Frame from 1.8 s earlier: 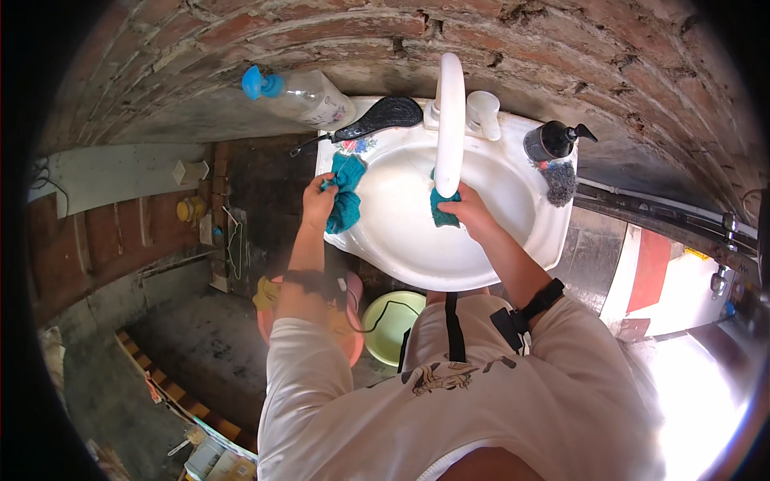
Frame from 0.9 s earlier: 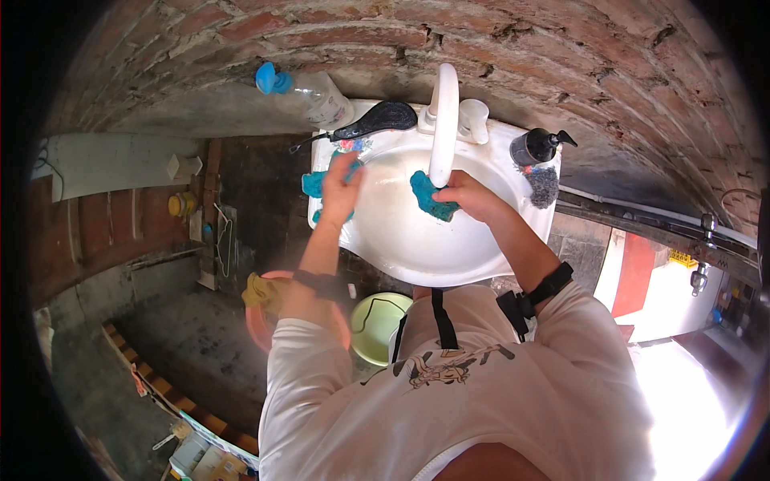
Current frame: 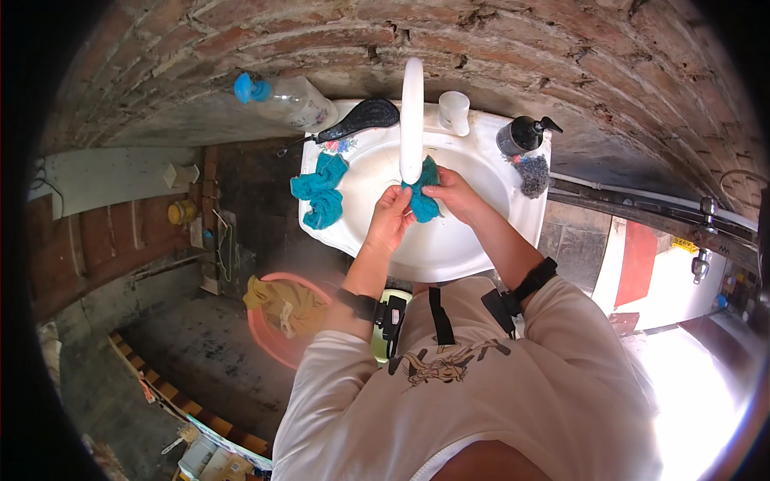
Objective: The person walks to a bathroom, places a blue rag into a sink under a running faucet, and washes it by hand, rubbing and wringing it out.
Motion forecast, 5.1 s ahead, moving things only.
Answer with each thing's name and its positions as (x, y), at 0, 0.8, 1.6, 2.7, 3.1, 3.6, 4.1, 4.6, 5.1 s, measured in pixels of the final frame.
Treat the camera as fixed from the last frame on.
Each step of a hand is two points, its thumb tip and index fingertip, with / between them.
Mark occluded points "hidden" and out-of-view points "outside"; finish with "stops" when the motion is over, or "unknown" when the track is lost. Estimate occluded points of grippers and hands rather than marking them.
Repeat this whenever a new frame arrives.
teal rag: (422, 192) (418, 188) (406, 176) (432, 196) (417, 198) (413, 212) (394, 192) (422, 209) (417, 205)
left hand: (406, 188)/(406, 191) (399, 185)/(391, 175) (357, 174)/(347, 165) (392, 180)/(409, 175) (394, 176)/(415, 171) (393, 182)/(405, 176) (400, 178)/(411, 170) (402, 175)/(411, 171) (399, 172)/(411, 169)
right hand: (423, 187)/(414, 175) (425, 179)/(426, 169) (442, 152)/(444, 155) (458, 169)/(445, 172) (409, 172)/(419, 176) (401, 184)/(407, 191) (391, 196)/(399, 194) (405, 174)/(410, 182) (413, 175)/(414, 179)

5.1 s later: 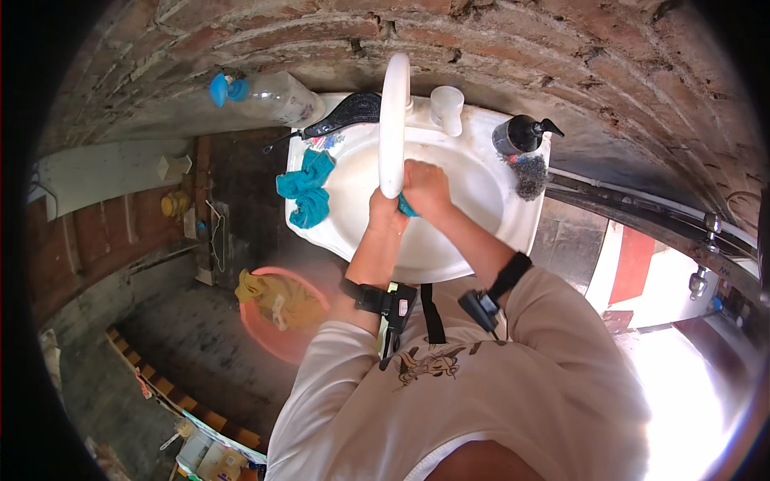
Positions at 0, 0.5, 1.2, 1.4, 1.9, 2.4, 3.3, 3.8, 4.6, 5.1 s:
teal rag: (405, 206) (380, 195) (403, 201) (409, 203) (401, 197) (375, 199) (413, 206) (410, 196) stops
left hand: (387, 170)/(400, 166) (378, 180)/(394, 172) (375, 170)/(394, 162) (381, 172)/(404, 164) (366, 181)/(381, 180) (354, 185)/(375, 180) (378, 170)/(400, 175) (376, 171)/(387, 164) (395, 165)/(415, 166) (393, 172)/(407, 177)
right hand: (401, 175)/(402, 179) (378, 201)/(387, 204) (382, 188)/(387, 185) (394, 167)/(404, 177) (394, 184)/(394, 179) (357, 218)/(371, 214) (406, 164)/(413, 175) (412, 187)/(407, 179) (401, 177)/(408, 175) (408, 165)/(411, 173)

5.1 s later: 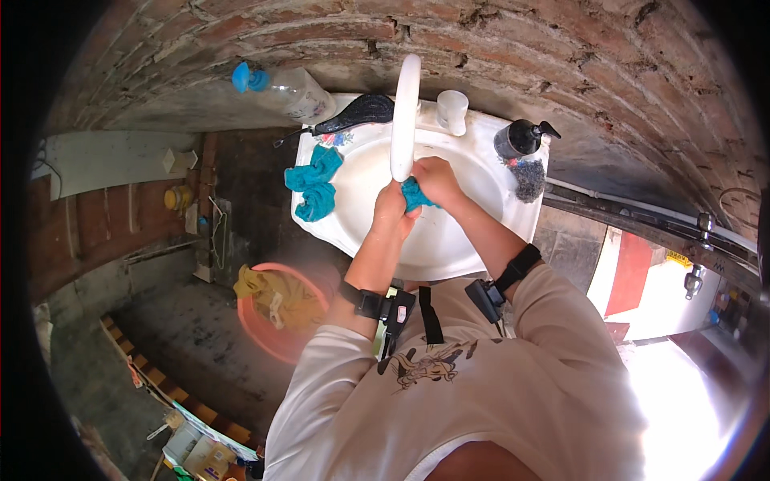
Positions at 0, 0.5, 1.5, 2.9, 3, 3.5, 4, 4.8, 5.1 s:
teal rag: (415, 194) (401, 180) (404, 187) (391, 194) (382, 216) (415, 206) (415, 198) (398, 225) (400, 220)
left hand: (398, 171)/(412, 176) (431, 199)/(427, 205) (354, 187)/(358, 189) (382, 175)/(400, 166) (393, 181)/(402, 175) (399, 167)/(415, 164) (390, 161)/(406, 159) (386, 182)/(398, 183) (367, 169)/(385, 177)
right hand: (413, 164)/(415, 173) (417, 170)/(406, 171) (450, 162)/(448, 145) (384, 194)/(385, 181) (376, 205)/(375, 189) (399, 165)/(409, 169) (409, 157)/(411, 164) (383, 218)/(390, 213) (373, 197)/(382, 193)

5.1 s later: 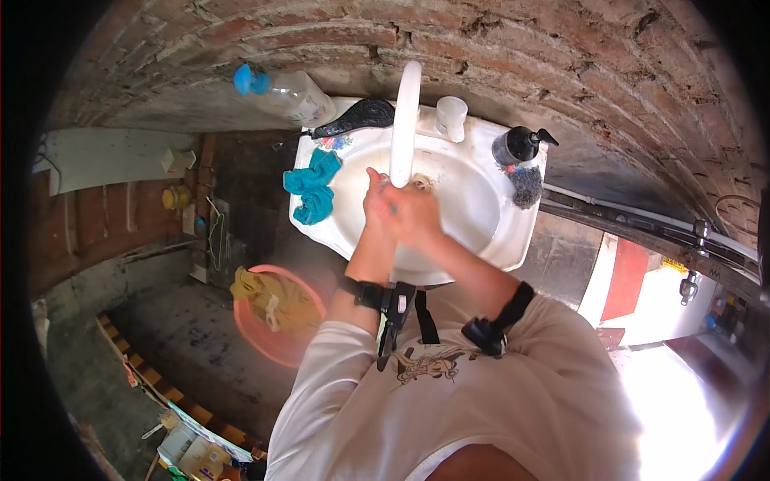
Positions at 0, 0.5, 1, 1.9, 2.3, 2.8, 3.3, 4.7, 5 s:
teal rag: (401, 223) (404, 216) (407, 209) hidden hidden hidden (388, 190) (404, 207) (406, 199)
left hand: (369, 170)/(388, 179) (368, 177)/(385, 185) (369, 180)/(382, 190) (383, 162)/(406, 159) (379, 178)/(400, 174) (372, 180)/(396, 174) (400, 183)/(395, 181) (404, 184)/(403, 186) (410, 172)/(405, 179)
right hand: (375, 199)/(385, 195) (381, 194)/(387, 199) (399, 168)/(409, 176) (394, 178)/(403, 175) (383, 205)/(386, 200) (389, 185)/(398, 177) (436, 186)/(429, 197) (403, 221)/(399, 214) (413, 203)/(416, 192)

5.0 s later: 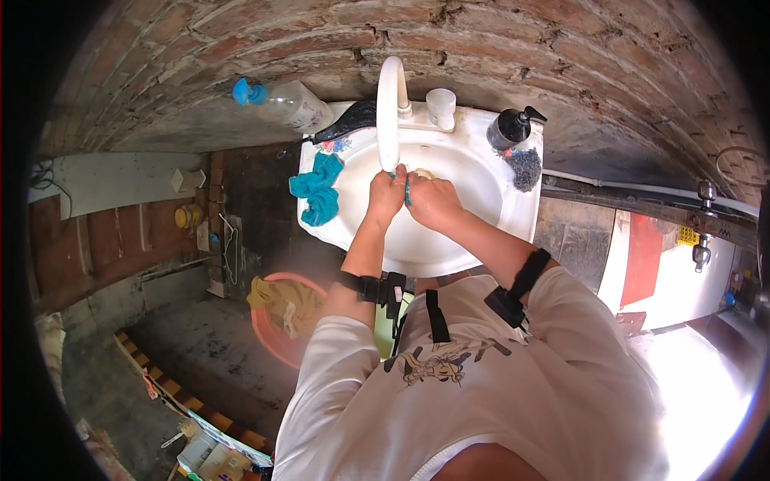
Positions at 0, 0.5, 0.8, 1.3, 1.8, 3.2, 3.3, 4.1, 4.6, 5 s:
teal rag: (405, 192) (386, 194) (399, 185) (403, 179) (408, 190) (438, 218) (439, 218) (432, 239) (415, 253) (440, 245)
teal rag: (318, 176) (318, 176) (318, 176) (318, 176) (318, 176) (318, 176) (318, 176) (333, 184) (396, 208) (418, 217)
teal rag: (320, 207) (320, 207) (320, 207) (320, 207) (320, 207) (325, 205) (326, 204) (320, 205) (370, 234) (365, 229)
left hand: (406, 166)/(403, 174) (354, 175)/(387, 144) (401, 151)/(405, 139) (384, 149)/(387, 143) (383, 169)/(389, 162) (329, 209)/(317, 203) (328, 211)/(318, 202) (330, 199)/(318, 188) (408, 243)/(394, 217) (371, 218)/(357, 203)
right hand: (412, 195)/(414, 185) (388, 190)/(379, 209) (392, 200)/(393, 200) (406, 187)/(408, 176) (409, 170)/(413, 175) (432, 206)/(439, 208) (433, 207)/(441, 209) (423, 237)/(428, 231) (404, 208)/(397, 202) (426, 224)/(416, 213)

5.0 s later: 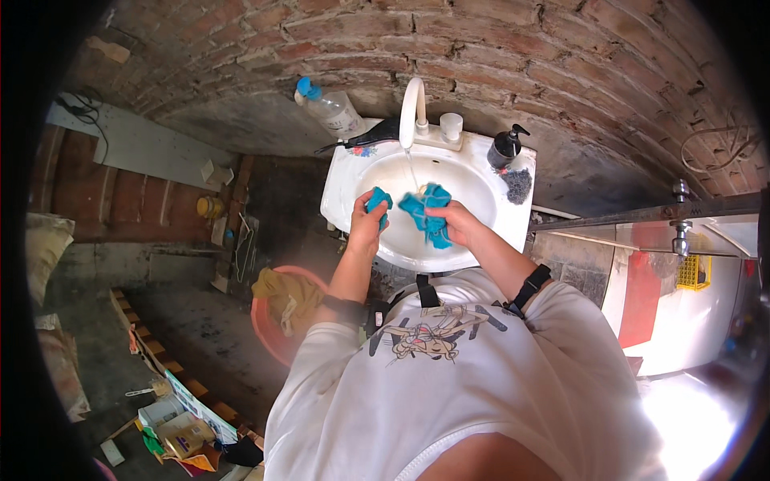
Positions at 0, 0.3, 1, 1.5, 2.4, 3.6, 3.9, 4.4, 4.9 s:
teal rag: (438, 231) (433, 229) (442, 217) (422, 223) (424, 194) (415, 181) (419, 174) (426, 194) (411, 187)
teal rag: (422, 203) (424, 193) (406, 207) hidden hidden hidden hidden hidden hidden
teal rag: (379, 203) (392, 196) (388, 186) hidden hidden hidden hidden hidden hidden
left hand: (384, 201)/(374, 190) (398, 197)/(388, 179) (402, 190)/(396, 184) (413, 210)/(407, 200) (392, 164)/(394, 156) (401, 160)/(415, 166) (365, 159)/(378, 172) (404, 166)/(412, 167) (387, 166)/(397, 164)
right hand: (427, 210)/(421, 204) (435, 201)/(426, 187) (440, 193)/(430, 197) (435, 189)/(414, 197) (435, 182)/(424, 177) (412, 170)/(417, 164) (430, 157)/(419, 169) (440, 171)/(423, 179) (443, 177)/(446, 151)

